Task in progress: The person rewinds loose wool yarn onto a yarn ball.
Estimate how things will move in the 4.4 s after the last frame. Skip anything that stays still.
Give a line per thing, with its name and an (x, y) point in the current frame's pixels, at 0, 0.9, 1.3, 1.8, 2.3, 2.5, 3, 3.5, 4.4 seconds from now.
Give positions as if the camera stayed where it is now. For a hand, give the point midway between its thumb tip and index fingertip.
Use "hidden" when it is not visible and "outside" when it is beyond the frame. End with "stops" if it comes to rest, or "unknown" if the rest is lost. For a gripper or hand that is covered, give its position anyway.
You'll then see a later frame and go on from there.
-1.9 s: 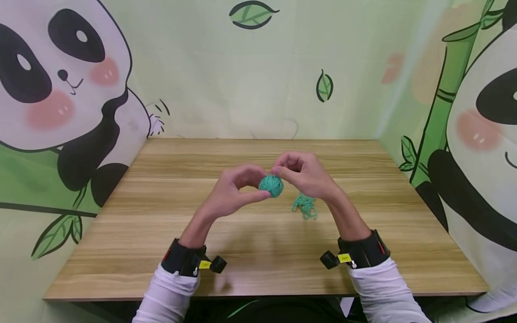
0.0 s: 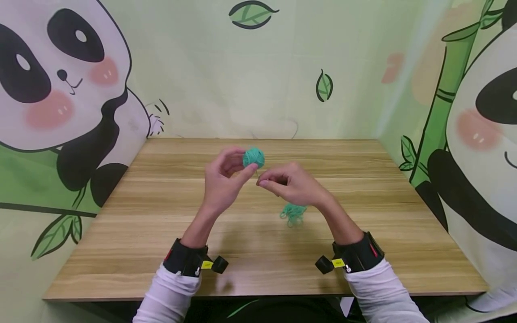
teal yarn ball: (254, 159) (260, 167) (263, 170) (269, 180) (269, 184) (269, 184) (267, 178) (261, 169) (259, 168)
left hand: (249, 160) (257, 168) (259, 170) (263, 179) (263, 183) (263, 183) (259, 178) (254, 169) (255, 168)
right hand: (257, 184) (266, 172) (267, 170) (270, 169) (272, 166) (273, 165) (271, 168) (265, 182) (261, 184)

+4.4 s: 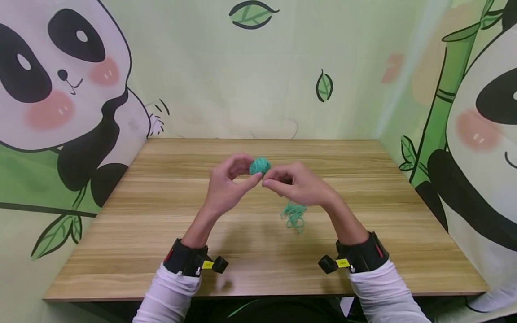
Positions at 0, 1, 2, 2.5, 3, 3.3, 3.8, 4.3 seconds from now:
teal yarn ball: (259, 168) (268, 183) (265, 176) (259, 167) (258, 165) (258, 165) (259, 167) (264, 174)
left hand: (255, 168) (261, 182) (258, 176) (253, 167) (251, 166) (252, 167) (253, 167) (258, 173)
right hand: (261, 184) (268, 171) (269, 170) (262, 183) (259, 187) (260, 183) (265, 176) (272, 166)

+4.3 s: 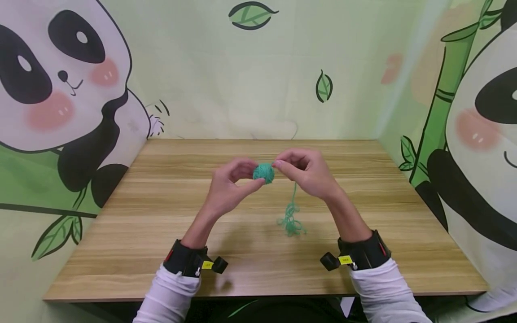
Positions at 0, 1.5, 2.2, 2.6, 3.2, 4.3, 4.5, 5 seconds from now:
teal yarn ball: (263, 174) (267, 180) (256, 163) (257, 165) (263, 176) (268, 184) stops
left hand: (258, 174) (259, 179) (249, 164) (252, 166) (259, 176) (260, 182) stops
right hand: (272, 166) (272, 168) (261, 190) (260, 191) (264, 178) (269, 170) stops

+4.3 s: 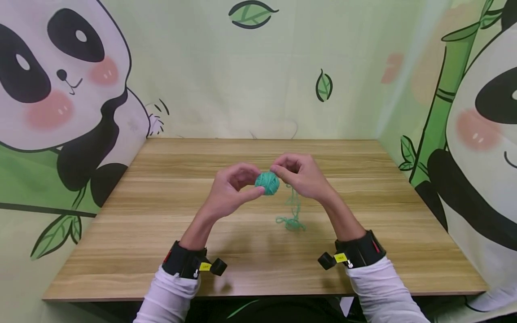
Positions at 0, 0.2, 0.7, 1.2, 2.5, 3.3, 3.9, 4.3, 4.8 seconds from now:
teal yarn ball: (267, 184) (267, 184) (266, 182) (262, 171) (258, 171) (267, 183) (264, 182) (263, 180) (262, 176)
left hand: (259, 181) (259, 181) (258, 180) (253, 170) (252, 170) (260, 181) (257, 179) (256, 177) (254, 174)
right hand: (269, 170) (270, 170) (270, 170) (262, 186) (263, 181) (268, 171) (268, 171) (265, 174) (264, 181)

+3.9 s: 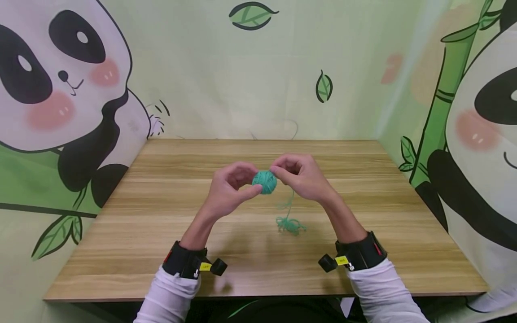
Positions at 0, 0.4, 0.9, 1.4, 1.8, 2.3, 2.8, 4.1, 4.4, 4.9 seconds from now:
teal yarn ball: (264, 182) (264, 180) (263, 176) (262, 174) (258, 168) (256, 166) (256, 167) (268, 186) (268, 186) (265, 179)
left hand: (257, 179) (256, 178) (254, 174) (254, 172) (250, 168) (250, 166) (250, 167) (259, 184) (259, 184) (257, 178)
right hand: (268, 171) (265, 174) (264, 181) (263, 186) (256, 186) (258, 184) (259, 185) (269, 169) (269, 170) (266, 174)

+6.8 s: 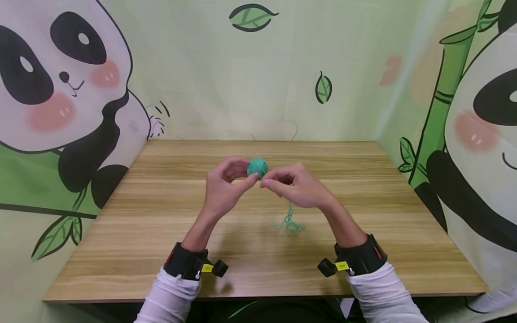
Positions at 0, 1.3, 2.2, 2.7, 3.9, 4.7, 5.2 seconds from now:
teal yarn ball: (258, 169) (265, 182) (259, 172) (258, 168) (258, 168) (263, 176) (267, 181)
loose teal yarn: (290, 223) (286, 219) (286, 216) (288, 215) (288, 217) (292, 211) (293, 209)
left hand: (252, 170) (256, 180) (250, 171) (249, 167) (251, 169) (257, 174) (259, 179)
right hand: (261, 184) (267, 170) (263, 184) (259, 186) (260, 182) (269, 167) (270, 164)

